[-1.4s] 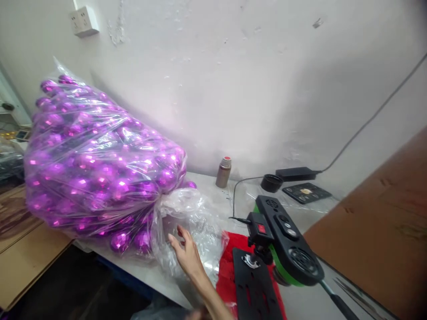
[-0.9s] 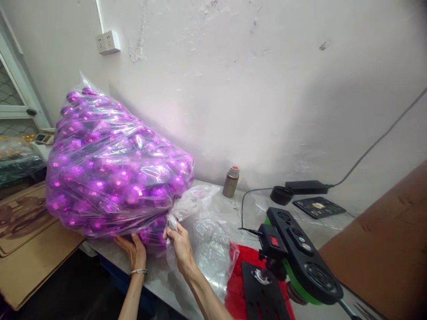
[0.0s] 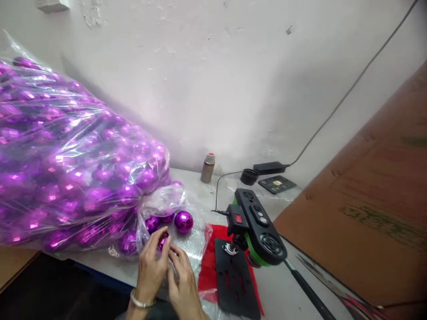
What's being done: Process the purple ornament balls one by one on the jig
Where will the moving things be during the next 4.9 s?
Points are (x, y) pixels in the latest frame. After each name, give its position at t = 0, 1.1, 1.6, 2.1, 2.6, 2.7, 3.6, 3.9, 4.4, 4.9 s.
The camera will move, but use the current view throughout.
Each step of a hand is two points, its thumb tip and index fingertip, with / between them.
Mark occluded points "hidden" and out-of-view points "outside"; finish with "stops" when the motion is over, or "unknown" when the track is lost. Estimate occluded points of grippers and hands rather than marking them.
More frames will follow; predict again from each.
purple faceted ornament ball: (163, 242) (204, 253) (226, 271) (236, 276) stops
black-handled press lever: (308, 290) (308, 290) (308, 290) (308, 290) (330, 319) outside outside outside outside (302, 319)
left hand: (167, 240)/(167, 231) (198, 243)/(200, 242) (235, 281)/(212, 252) (244, 289)/(229, 254) stops

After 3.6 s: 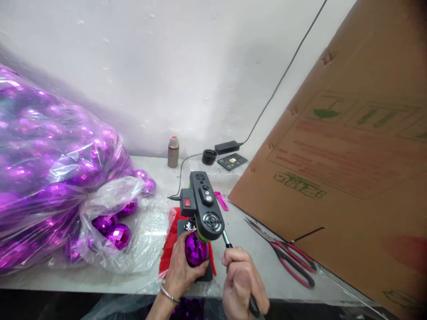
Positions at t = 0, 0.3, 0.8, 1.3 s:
black-handled press lever: (242, 277) (241, 278) (239, 274) (232, 274)

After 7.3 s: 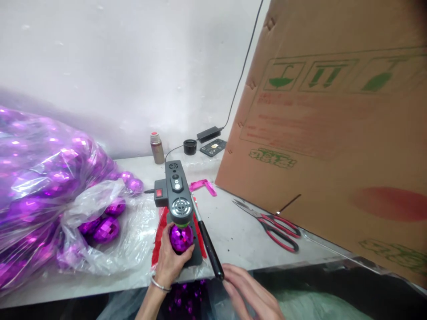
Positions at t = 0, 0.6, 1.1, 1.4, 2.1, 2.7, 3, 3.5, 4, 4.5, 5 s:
purple faceted ornament ball: (106, 230) (106, 230) (106, 230) (106, 230) (106, 230) (106, 230) (106, 230) (106, 230) (106, 230) (119, 221) (165, 233)
black-handled press lever: (209, 248) (210, 253) (212, 254) (212, 255) (211, 255) (207, 255) (207, 259) (213, 241) (209, 244) (207, 247) (211, 244)
left hand: (189, 243)/(173, 224) (193, 248)/(177, 225) (193, 249)/(179, 225) (193, 249)/(179, 225) (193, 247)/(180, 224) (193, 248)/(180, 224) (192, 247)/(181, 224) (194, 248)/(182, 224) (170, 282)/(170, 271) (123, 220)/(112, 217) (163, 233)/(157, 226)
right hand: (228, 282)/(218, 274) (199, 262)/(196, 248) (207, 247)/(199, 265) (207, 247)/(200, 266) (207, 247)/(200, 267) (206, 247)/(198, 269) (205, 252)/(197, 270) (206, 227)/(199, 254) (203, 233)/(202, 259) (202, 232)/(199, 260) (203, 226)/(198, 254)

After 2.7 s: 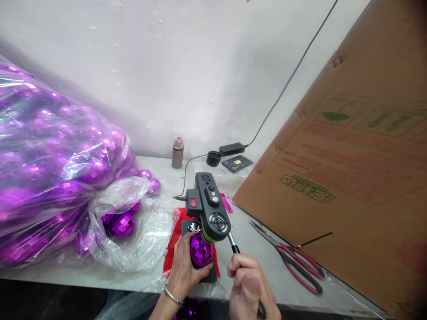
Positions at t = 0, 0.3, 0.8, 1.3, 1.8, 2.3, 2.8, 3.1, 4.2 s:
purple faceted ornament ball: (123, 225) (123, 225) (123, 225) (123, 225) (134, 217) (180, 240) (197, 254) (198, 253) (178, 241)
black-handled press lever: (248, 281) (243, 284) (258, 267) (249, 268) (250, 272) (257, 270) (257, 274) stops
left hand: (204, 262)/(194, 234) (204, 262)/(195, 234) (205, 263)/(195, 234) (178, 293)/(181, 281) (138, 216)/(127, 211) (180, 240)/(170, 231) (199, 266)/(187, 239) (201, 270)/(191, 237) (172, 238)/(175, 230)
right hand: (251, 272)/(234, 292) (245, 277)/(228, 293) (250, 250)/(239, 278) (246, 255)/(238, 283) (245, 254)/(236, 283) (247, 248)/(241, 278) (246, 253)/(241, 279) (247, 255)/(239, 280) (246, 257)/(242, 285)

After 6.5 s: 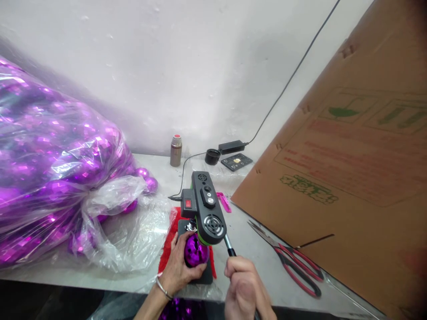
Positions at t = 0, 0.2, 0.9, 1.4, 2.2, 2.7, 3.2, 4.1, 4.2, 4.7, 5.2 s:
purple faceted ornament ball: (196, 251) (196, 251) (196, 250) (196, 249) (196, 248) (191, 282) hidden hidden hidden hidden hidden
purple faceted ornament ball: (129, 204) (129, 204) (129, 204) (129, 204) (129, 204) (129, 204) (139, 217) (159, 247) (159, 246) (170, 243) (185, 249)
black-handled press lever: (245, 284) (245, 286) (244, 286) (243, 286) (233, 282) (237, 280) (243, 278) (245, 282) (245, 283) (250, 279) (251, 276)
left hand: (200, 265)/(195, 233) (200, 265)/(195, 234) (200, 264)/(195, 233) (200, 263)/(193, 232) (201, 264)/(194, 233) (190, 291)/(182, 264) unknown
right hand: (242, 277)/(229, 298) (240, 275)/(228, 295) (241, 275)/(228, 297) (240, 276)/(228, 297) (230, 277)/(218, 293) unknown

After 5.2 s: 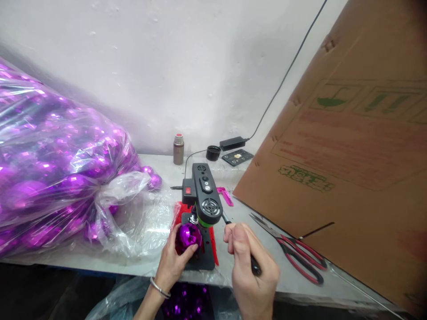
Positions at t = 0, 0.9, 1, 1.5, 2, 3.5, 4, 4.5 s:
purple faceted ornament ball: (189, 238) (200, 240) (199, 240) (199, 240) (199, 238) hidden hidden hidden
purple faceted ornament ball: (155, 181) (155, 181) (155, 181) (155, 181) (155, 181) (155, 181) (156, 182) (166, 216)
black-handled press lever: (242, 246) (240, 258) (240, 260) (239, 262) (237, 260) hidden hidden (241, 249)
left hand: (193, 242)/(181, 224) (205, 250)/(196, 225) (205, 251)/(196, 225) (205, 249)/(195, 225) (205, 248)/(195, 224) (170, 226)/(171, 223) (158, 171)/(155, 169) (163, 208)/(165, 208)
right hand: (235, 228)/(227, 254) (232, 249)/(225, 270) stops

